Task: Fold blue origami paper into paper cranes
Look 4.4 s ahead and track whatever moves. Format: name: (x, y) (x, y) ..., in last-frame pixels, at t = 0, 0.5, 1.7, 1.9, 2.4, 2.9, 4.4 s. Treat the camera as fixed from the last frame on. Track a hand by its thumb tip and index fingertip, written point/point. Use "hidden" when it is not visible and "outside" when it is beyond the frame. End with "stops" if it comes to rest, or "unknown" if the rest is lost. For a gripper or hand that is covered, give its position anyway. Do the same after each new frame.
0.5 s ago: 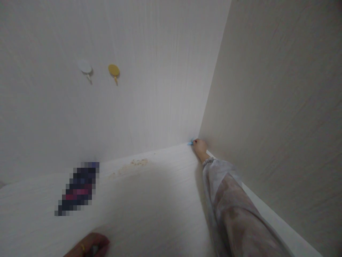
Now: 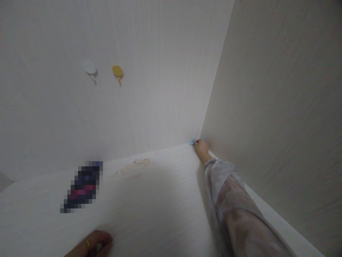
blue origami paper sheet: outside outside outside outside outside outside (111, 242)

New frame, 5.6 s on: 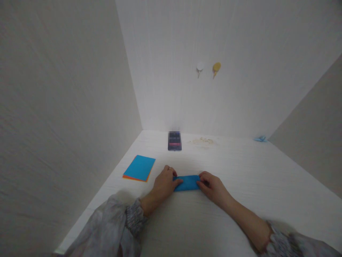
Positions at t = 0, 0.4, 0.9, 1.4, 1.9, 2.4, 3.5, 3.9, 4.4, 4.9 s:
blue origami paper sheet: (187, 183) (188, 185) (192, 187) (197, 190) (197, 189) (196, 189) (197, 189) (193, 183) (193, 187) (195, 184)
left hand: (181, 179)/(176, 176) (183, 187)/(179, 177) (186, 183)/(186, 182) (189, 180)/(187, 178) (190, 178)/(187, 178) (189, 176)/(186, 178) (188, 176)/(186, 176) (184, 172)/(182, 173) (185, 180)/(185, 176) (185, 176)/(183, 172)
right hand: (199, 181)/(202, 187) (199, 182)/(203, 188) (197, 183)/(193, 173) (195, 180)/(195, 183) (196, 178)/(195, 183) (195, 179)/(194, 182) (195, 178)/(194, 181) (196, 178)/(195, 181) (197, 180)/(195, 182) (198, 178)/(196, 179)

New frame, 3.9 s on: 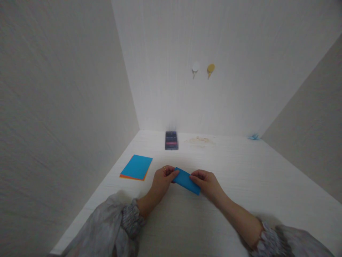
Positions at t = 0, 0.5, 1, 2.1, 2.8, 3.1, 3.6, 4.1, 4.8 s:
blue origami paper sheet: (187, 181) (188, 185) (188, 182) (185, 189) (187, 189) (187, 190) (187, 189) (187, 189) (183, 190)
left hand: (179, 171)/(177, 172) (180, 178)/(181, 174) (180, 175)/(178, 171) (176, 183)/(177, 183) (178, 190)/(186, 190) (179, 191)/(186, 191) (179, 191)/(185, 191) (179, 192)/(185, 192) (181, 194)/(184, 192)
right hand: (191, 176)/(190, 179) (191, 178)/(190, 180) (193, 176)/(191, 177) (189, 183)/(185, 183) (189, 183)/(185, 182) (195, 185)/(191, 180) (197, 185)/(194, 182) (197, 183)/(195, 185) (190, 201)/(181, 194)

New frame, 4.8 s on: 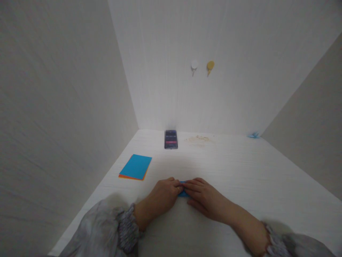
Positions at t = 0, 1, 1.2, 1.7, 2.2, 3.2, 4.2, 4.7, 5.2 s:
left hand: (181, 193)/(183, 191) (182, 199)/(188, 191) (181, 201)/(189, 189) (184, 209)/(190, 192) (183, 214)/(190, 194) (182, 225)/(188, 194) (179, 222)/(187, 196) stops
right hand: (190, 200)/(181, 193) (196, 204)/(184, 190) (199, 204)/(187, 189) unknown

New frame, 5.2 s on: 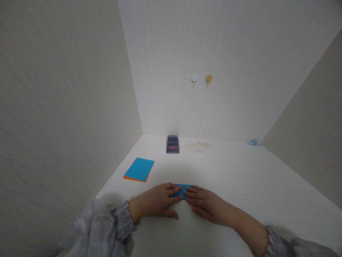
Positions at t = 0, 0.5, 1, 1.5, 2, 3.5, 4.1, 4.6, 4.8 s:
left hand: (177, 222)/(184, 198) (172, 221)/(180, 200) (171, 219)/(175, 204) (186, 191)/(185, 180) (185, 186)/(185, 182) (190, 182)/(188, 180) (188, 176)/(187, 179) (185, 173)/(183, 176) (185, 173)/(184, 177)
right hand: (194, 211)/(183, 202) (194, 211)/(183, 203) (194, 212)/(183, 204) (198, 203)/(190, 201) (191, 196)/(191, 182) (193, 179)/(196, 185) (191, 181)/(193, 185) (194, 177)/(194, 186) (194, 176)/(196, 186)

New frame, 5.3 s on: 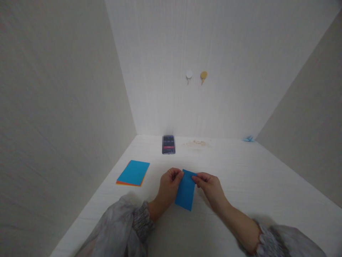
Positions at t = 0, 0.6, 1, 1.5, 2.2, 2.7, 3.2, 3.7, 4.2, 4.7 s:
blue origami paper sheet: (186, 191) (183, 188) (184, 185) (183, 183) (184, 184) (184, 193) (171, 176) (182, 184) (188, 191) (189, 195)
left hand: (183, 172)/(182, 176) (181, 170)/(180, 174) (179, 169)/(179, 172) (179, 168)/(177, 172) (178, 167)/(177, 168) (186, 174)/(182, 175) (169, 163)/(167, 165) (178, 167)/(176, 170) (186, 181)/(186, 182) (190, 185)/(190, 187)
right hand: (192, 176)/(193, 181) (189, 179)/(191, 188) (188, 180)/(193, 187) (188, 184)/(193, 191) (188, 186)/(195, 191) (188, 190)/(193, 193) (194, 188)/(198, 192) (189, 182)/(190, 187) (193, 180)/(196, 186) (190, 183)/(192, 186)

